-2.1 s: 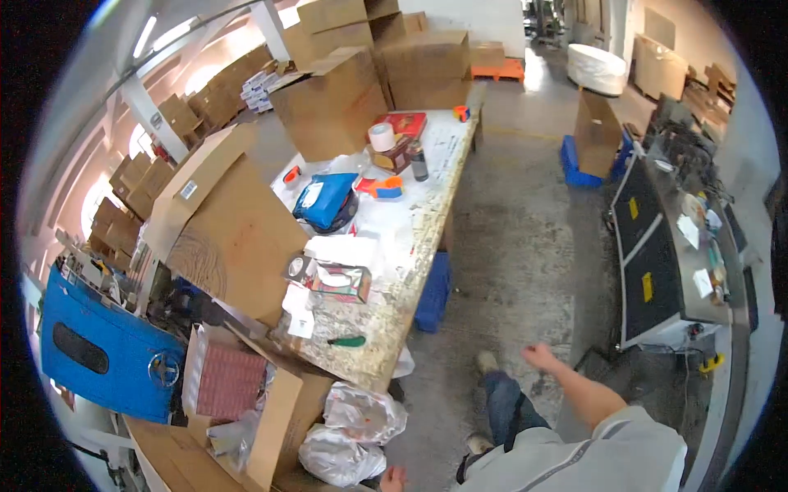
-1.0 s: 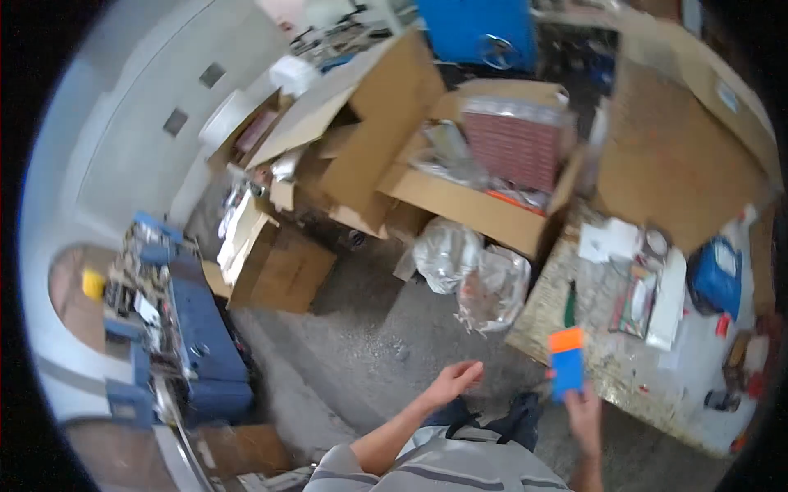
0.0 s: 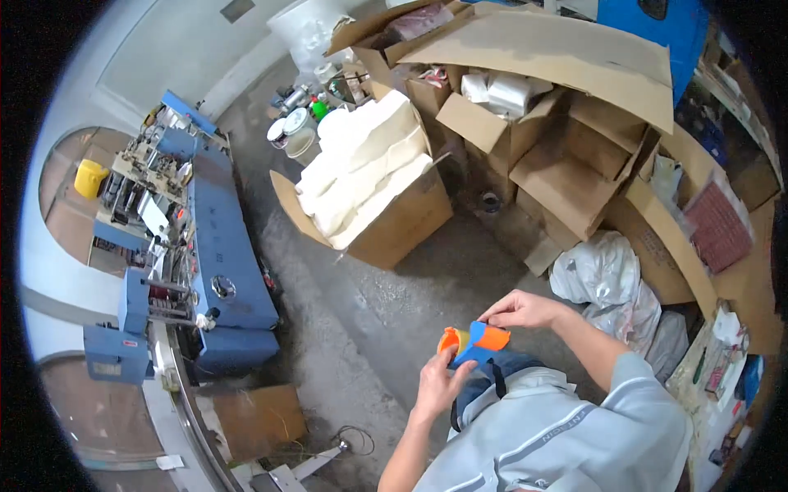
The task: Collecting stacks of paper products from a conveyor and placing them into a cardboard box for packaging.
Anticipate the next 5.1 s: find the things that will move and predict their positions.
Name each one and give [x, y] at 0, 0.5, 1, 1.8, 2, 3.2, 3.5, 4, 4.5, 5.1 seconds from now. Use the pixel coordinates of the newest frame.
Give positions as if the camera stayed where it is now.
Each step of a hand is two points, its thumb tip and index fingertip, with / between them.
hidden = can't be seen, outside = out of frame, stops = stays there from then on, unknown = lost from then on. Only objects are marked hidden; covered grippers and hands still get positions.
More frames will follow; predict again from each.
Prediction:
orange and blue tape dispenser with nearly empty roll: [473, 343] [430, 222] [426, 142] [406, 106] [405, 109] [266, 221] [259, 234] [256, 207] [255, 203] [230, 193]
large open cardboard box of white paper: [369, 191] [369, 191] [369, 191] [363, 190] [362, 186] [327, 169] [327, 173] [322, 170] [323, 170] [294, 158]
left hand: [478, 363]/[462, 347] [449, 260]/[439, 253] [434, 191]/[424, 191] [407, 170]/[394, 168] [407, 172]/[395, 170] [307, 268]/[297, 268] [299, 265]/[291, 263] [284, 254]/[280, 249] [282, 248]/[281, 241] [254, 223]/[254, 217]
right hand: [495, 323]/[484, 323] [479, 237]/[473, 236] [455, 175]/[452, 175] [432, 142]/[431, 142] [425, 143]/[431, 132] [364, 175]/[370, 168] [308, 231]/[310, 224] [308, 237]/[310, 225] [307, 249]/[310, 240] [285, 192]/[294, 196]

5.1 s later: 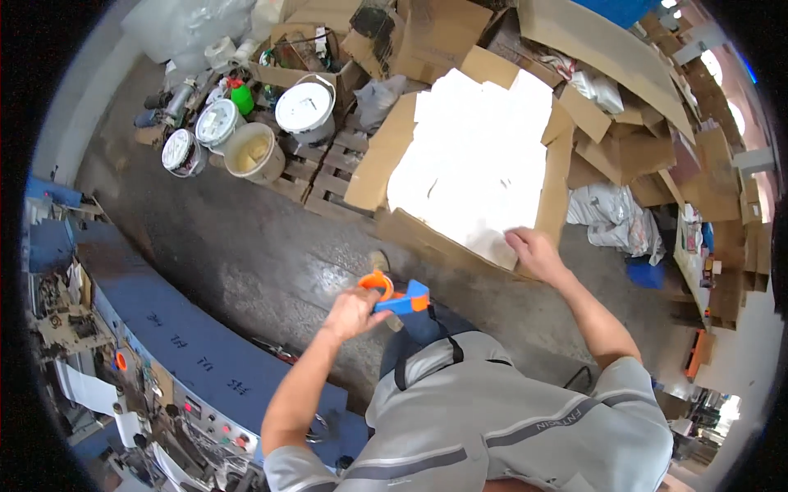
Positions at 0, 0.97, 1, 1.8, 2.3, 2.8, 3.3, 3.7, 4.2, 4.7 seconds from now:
orange and blue tape dispenser with nearly empty roll: [394, 296] hidden hidden [399, 247] [345, 171] [371, 97] [404, 59] [425, 46] [450, 55] [442, 64]
large open cardboard box of white paper: [465, 170] [475, 176] [505, 187] [476, 161] [481, 175] [487, 169] [491, 176] [489, 182] [490, 183] [494, 193]
left hand: [392, 314]/[377, 304] [384, 268]/[392, 260] [395, 274]/[404, 265] [390, 262]/[397, 245] [326, 177]/[330, 166] [354, 97]/[367, 88] [391, 58]/[404, 54] [413, 46]/[420, 40] [440, 57]/[445, 50] [441, 68]/[437, 61]
right hand: [513, 237]/[512, 238] [350, 208]/[352, 200] [365, 195]/[369, 186] [383, 187]/[384, 172] [401, 199]/[402, 179] [392, 189]/[399, 181] [403, 200]/[405, 187] [407, 205]/[406, 195] [404, 172]/[406, 164] [406, 166]/[413, 165]

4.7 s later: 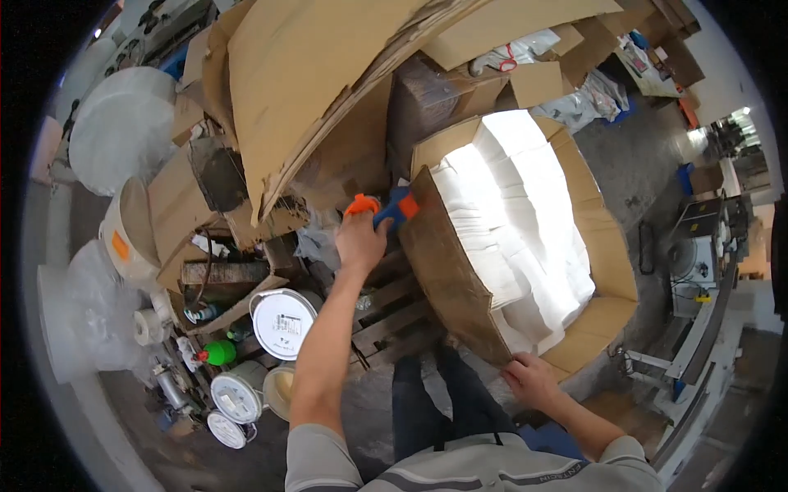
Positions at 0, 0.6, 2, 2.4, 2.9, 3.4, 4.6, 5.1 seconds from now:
orange and blue tape dispenser with nearly empty roll: [384, 210] [361, 308] [522, 390] [633, 385] [673, 327] [702, 245] [663, 89] [648, 69]
left hand: [391, 219]/[372, 209] [337, 285]/[357, 299] [500, 391]/[507, 398] [630, 391]/[625, 382] [672, 328]/[662, 328] [704, 245]/[695, 249] [664, 91]/[661, 92] [646, 72]/[644, 73]
right hand: [508, 377]/[511, 370] [452, 292]/[441, 247] [536, 417]/[529, 389] [633, 393]/[635, 374] [676, 343]/[670, 334] [705, 259]/[699, 257] [692, 132]/[691, 134] [681, 98]/[681, 99]

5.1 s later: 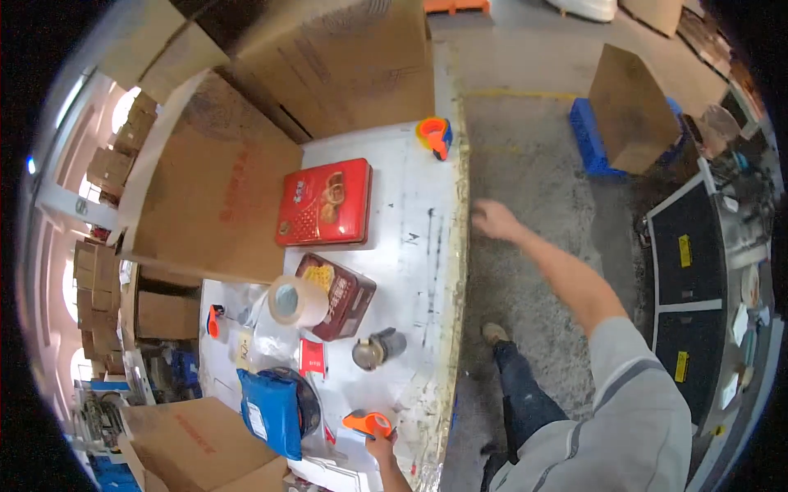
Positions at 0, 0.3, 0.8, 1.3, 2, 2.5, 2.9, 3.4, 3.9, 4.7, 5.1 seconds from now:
orange and blue tape dispenser with yellow tape roll: [433, 137] [431, 136] [455, 263] outside hidden hidden hidden hidden hidden outside hidden
left hand: [377, 426]/[380, 425] [384, 445]/[378, 447] [446, 461]/[443, 456] outside outside unknown
right hand: [480, 223]/[481, 211] [453, 151]/[439, 131] [467, 245]/[469, 240] outside outside unknown

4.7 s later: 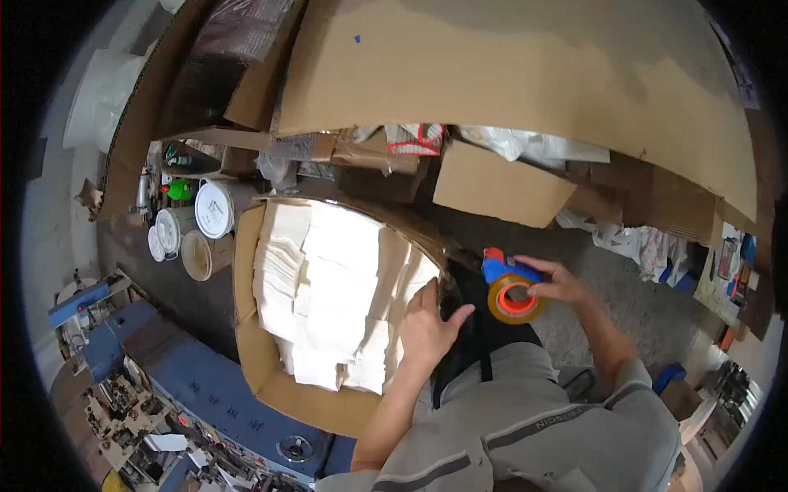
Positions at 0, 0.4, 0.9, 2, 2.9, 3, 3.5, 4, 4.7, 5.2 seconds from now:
orange and blue tape dispenser with yellow tape roll: [512, 285] [477, 321] [448, 343] [479, 313] outside outside [699, 400] [706, 392] [736, 342] [742, 305]
large open cardboard box of white paper: [339, 307] [339, 305] [349, 289] stops
left hand: [464, 303]/[435, 280] [451, 274]/[440, 286] [303, 252]/[300, 243] [281, 316]/[288, 317] [383, 387]/[381, 372] [388, 386]/[386, 370] [604, 358]/[597, 346] [687, 342]/[683, 334] [714, 292]/[711, 285] [708, 306]/[703, 301]
right hand: [532, 295]/[519, 260] [495, 311]/[472, 282] [484, 333]/[461, 324] [525, 312]/[506, 281] [515, 399]/[509, 370] [558, 383]/[568, 352] [627, 354]/[634, 336] [664, 365]/[670, 356] [710, 330]/[714, 325] [721, 300]/[724, 299]

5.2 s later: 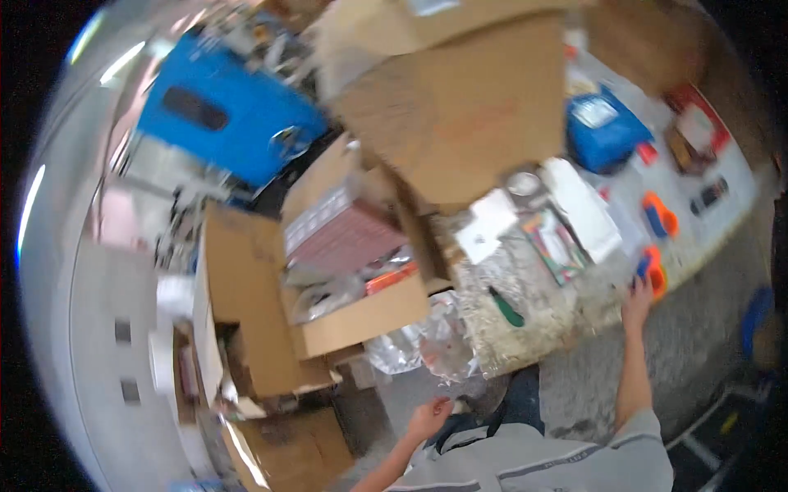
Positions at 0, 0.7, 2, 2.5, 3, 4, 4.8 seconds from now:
orange and blue tape dispenser with yellow tape roll: [650, 272] [555, 440] hidden hidden hidden hidden hidden
stack of white folded paper: [245, 446] [245, 446] [249, 450] [248, 453] [245, 450] [261, 456] [273, 453]
left hand: [451, 405]/[447, 401] [386, 489]/[387, 482] [265, 473]/[271, 476] [258, 466]/[268, 467] [248, 455]/[256, 453] [266, 458]/[275, 455] [281, 455]/[290, 461]
right hand: [633, 290]/[638, 280] [419, 424]/[420, 429] [241, 426]/[240, 417] [242, 437]/[241, 427] [241, 443]/[243, 434] [253, 450]/[262, 441] [270, 446]/[274, 441]

